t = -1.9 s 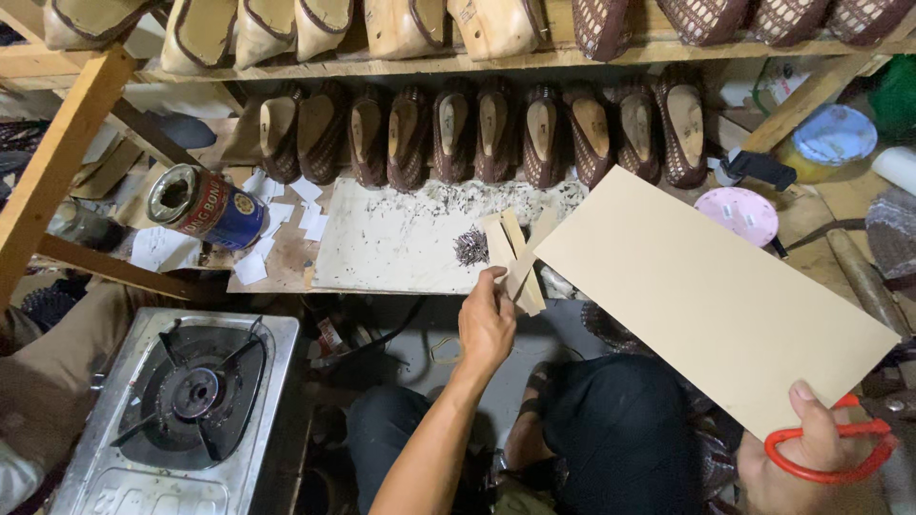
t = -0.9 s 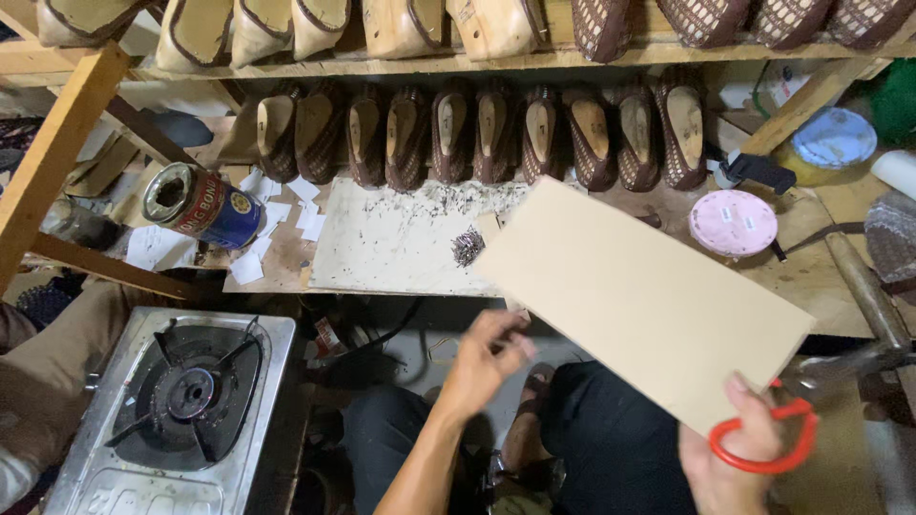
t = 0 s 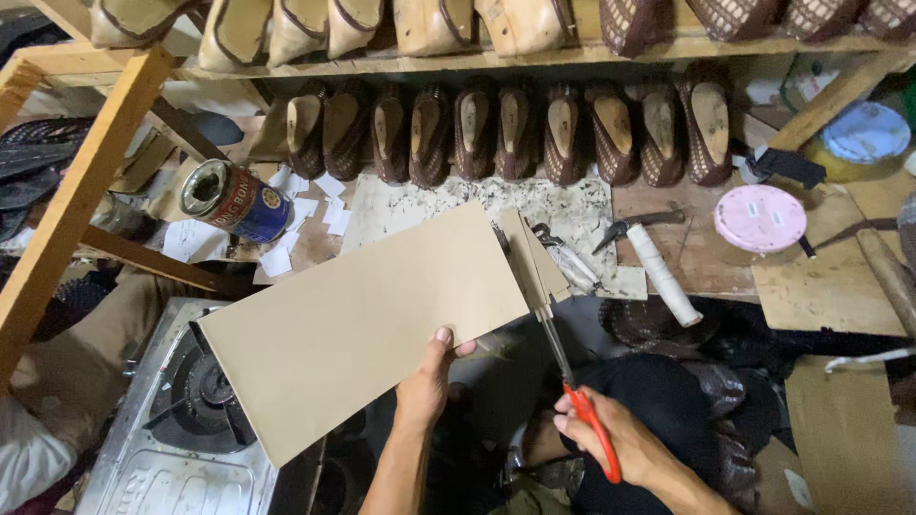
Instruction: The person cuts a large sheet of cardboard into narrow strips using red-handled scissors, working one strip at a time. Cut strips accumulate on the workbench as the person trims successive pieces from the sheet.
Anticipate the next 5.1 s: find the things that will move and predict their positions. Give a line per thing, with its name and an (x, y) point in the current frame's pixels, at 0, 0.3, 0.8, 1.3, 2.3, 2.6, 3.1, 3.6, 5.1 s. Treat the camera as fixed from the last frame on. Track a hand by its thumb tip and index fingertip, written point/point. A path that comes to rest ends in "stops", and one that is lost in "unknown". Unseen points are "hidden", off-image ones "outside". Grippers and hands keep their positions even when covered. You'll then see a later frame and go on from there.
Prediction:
large beige cardboard sheet: (365, 326) (389, 329) (397, 333) (395, 331) (393, 347) (383, 346) (428, 351) (399, 299) (409, 321)
red-handled scissors: (571, 389) (565, 388) (568, 384) (563, 382) (567, 359) (573, 370) (570, 341) (549, 277) (549, 350)
left hand: (441, 331)/(443, 317) (464, 340)/(470, 337) (473, 345)/(481, 339) (470, 347)/(468, 332) (469, 358)/(478, 366) (465, 355)/(473, 358) (499, 377)/(498, 356) (470, 314)/(466, 298) (488, 336)/(496, 329)
right hand: (559, 418)/(562, 409) (549, 407)/(561, 400) (551, 404)/(561, 392) (547, 401)/(570, 415) (556, 384)/(576, 404) (572, 400)/(592, 422) (544, 357)/(558, 384) (534, 303)/(548, 320) (531, 367)/(541, 375)

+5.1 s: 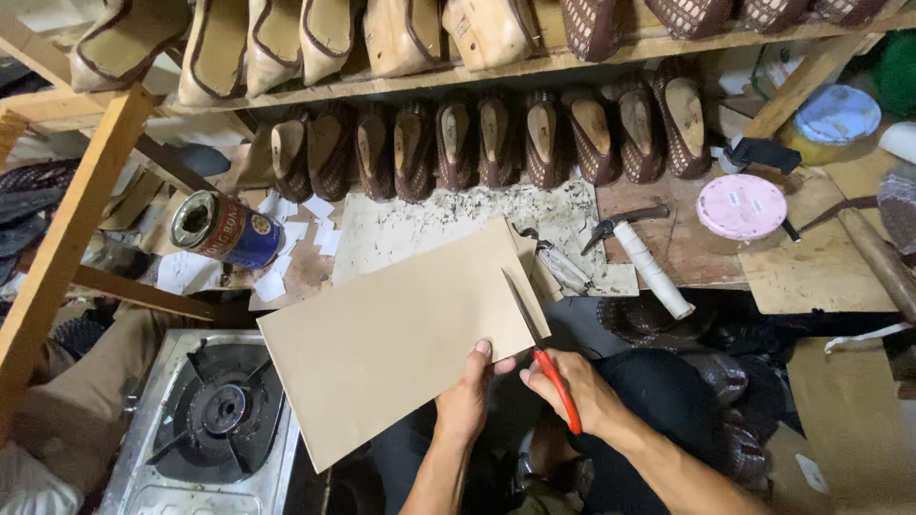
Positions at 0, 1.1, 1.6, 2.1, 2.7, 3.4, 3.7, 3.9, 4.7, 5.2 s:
large beige cardboard sheet: (402, 336) (421, 354) (410, 312) (528, 273) (629, 257) (407, 329) (422, 330) (426, 332) (425, 334) (427, 347)
red-handled scissors: (542, 355) (554, 342) (531, 290) (687, 281) (783, 331) (559, 396) (569, 390) (569, 391) (566, 390) (557, 372)
left hand: (482, 345)/(490, 337) (496, 365)/(495, 347) (483, 323)/(479, 304) (502, 358)/(480, 334) (548, 347)/(533, 324) (439, 353)/(448, 342) (456, 356)/(455, 337) (460, 362)/(458, 338) (458, 362)/(456, 340) (462, 372)/(469, 364)
right hand: (525, 373)/(537, 380) (535, 365)/(553, 388) (514, 312)/(527, 324) (633, 306)/(630, 279) (732, 338)/(728, 300) (547, 421)/(553, 427) (554, 414)/(563, 413) (553, 416)/(559, 406) (552, 411)/(579, 427) (541, 394)/(557, 406)

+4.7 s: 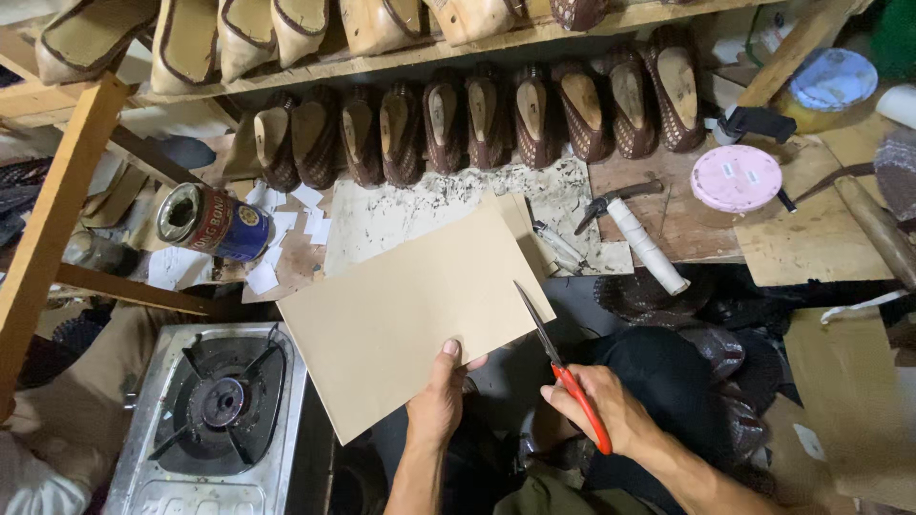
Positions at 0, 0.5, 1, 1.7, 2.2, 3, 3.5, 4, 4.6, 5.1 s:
large beige cardboard sheet: (415, 319) (418, 331) (431, 331) (425, 299) (445, 320) (404, 314) (406, 313) (414, 320) (406, 321) (426, 319)
red-handled scissors: (560, 369) (550, 351) (560, 336) (535, 278) (560, 284) (543, 362) (545, 360) (537, 339) (542, 337) (546, 321)
left hand: (450, 346)/(448, 324) (455, 355)/(462, 347) (462, 353)/(472, 346) (458, 327)/(455, 305) (469, 349)/(469, 327) (455, 335)/(468, 336) (458, 335)/(469, 334) (466, 345)/(474, 334) (457, 342)/(467, 341) (471, 348)/(470, 331)
right hand: (546, 390)/(573, 405) (534, 374)/(551, 385) (556, 366)/(567, 383) (516, 300)/(531, 311) (536, 307)/(533, 311) (529, 385)/(541, 382) (532, 381)/(553, 390) (522, 360)/(531, 361) (533, 364)/(550, 380) (535, 350)/(552, 363)

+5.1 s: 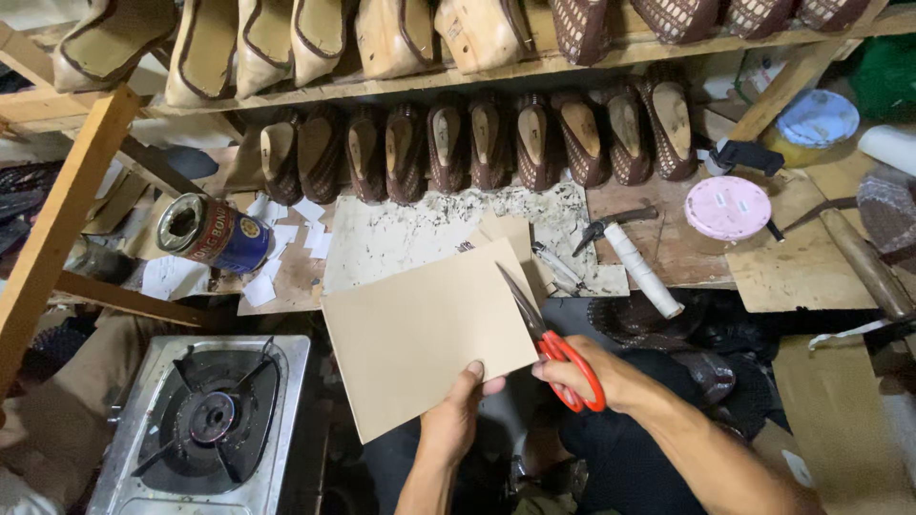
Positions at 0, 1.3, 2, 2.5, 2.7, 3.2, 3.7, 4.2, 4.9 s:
large beige cardboard sheet: (429, 336) (395, 308) (417, 309) (427, 323) (428, 323) (438, 332) (453, 339) (437, 299) (464, 330)
red-handled scissors: (548, 340) (527, 366) (534, 367) (532, 352) (530, 355) (545, 350) (538, 326) (531, 285) (556, 335)
left hand: (473, 366)/(473, 349) (449, 323)/(452, 314) (469, 331)/(477, 322) (482, 345)/(494, 340) (480, 349)/(490, 341) (486, 358)/(489, 348) (503, 364)/(497, 342) (481, 323)/(475, 304) (468, 372)/(471, 355)
right hand: (537, 369)/(554, 383) (518, 387)/(526, 387) (523, 387)/(533, 389) (516, 370)/(519, 371) (514, 375)/(529, 384) (535, 378)/(559, 397) (523, 341)/(529, 356) (514, 299)/(528, 310) (541, 359)/(555, 374)

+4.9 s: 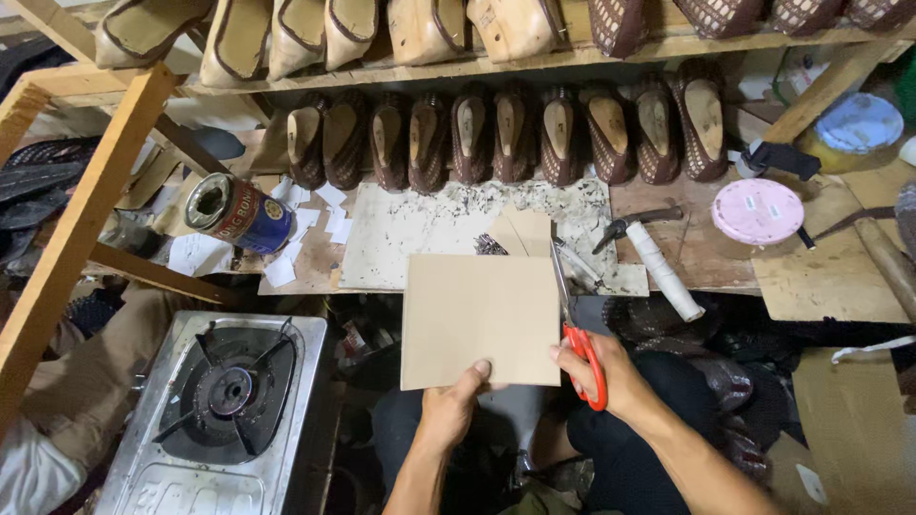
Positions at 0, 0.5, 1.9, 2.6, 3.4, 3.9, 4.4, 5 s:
large beige cardboard sheet: (481, 320) (448, 308) (462, 326) (469, 330) (451, 293) (505, 371) (464, 330) (473, 334)
red-handled scissors: (572, 330) (555, 393) (550, 374) (564, 346) (553, 284) (592, 352) (579, 406) (579, 403)
left hand: (483, 362)/(486, 345) (468, 350)/(466, 331) (481, 364)/(478, 346) (486, 368)/(483, 350) (477, 325)/(470, 305) (493, 411)/(493, 386) (455, 366)/(454, 354) (464, 370)/(467, 359)
right hand: (557, 353)/(570, 370) (541, 415)/(551, 410) (534, 393)/(552, 404) (549, 373)/(568, 393) (535, 301)/(539, 318) (582, 377)/(596, 389) (567, 435)/(577, 422) (570, 430)/(577, 417)

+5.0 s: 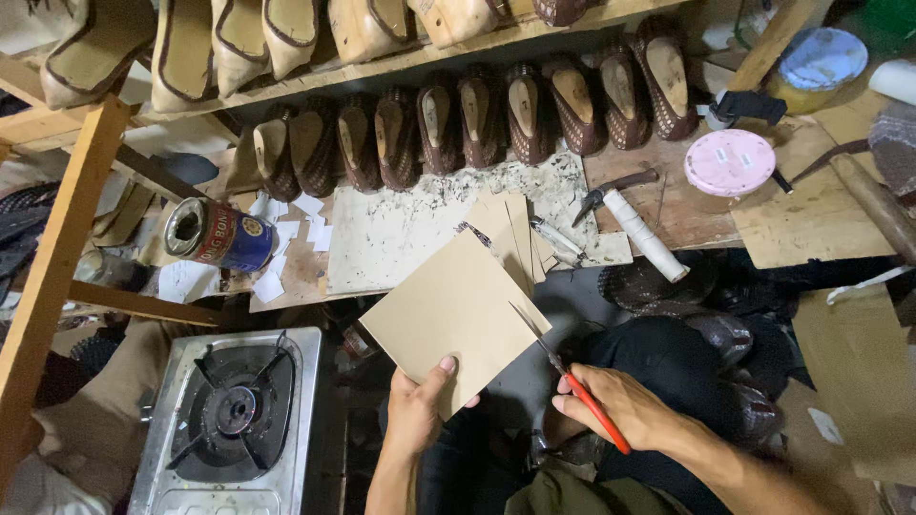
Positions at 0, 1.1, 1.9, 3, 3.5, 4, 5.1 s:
large beige cardboard sheet: (454, 323) (472, 342) (471, 307) (453, 295) (458, 302) (479, 322) (467, 262)
red-handled scissors: (567, 376) (569, 378) (542, 296) (554, 357) (557, 368) (556, 362) (522, 257)
left hand: (448, 360)/(452, 348) (461, 375)/(462, 361) (461, 340)/(458, 322) (454, 326)/(458, 312) (457, 331)/(457, 316) (476, 350)/(480, 335) (468, 286)/(471, 270)
right hand: (560, 404)/(567, 390) (562, 407)/(590, 418) (528, 314)/(539, 333) (546, 384)/(551, 372) (547, 388)/(574, 395) (544, 382)/(565, 392) (512, 275)/(521, 282)

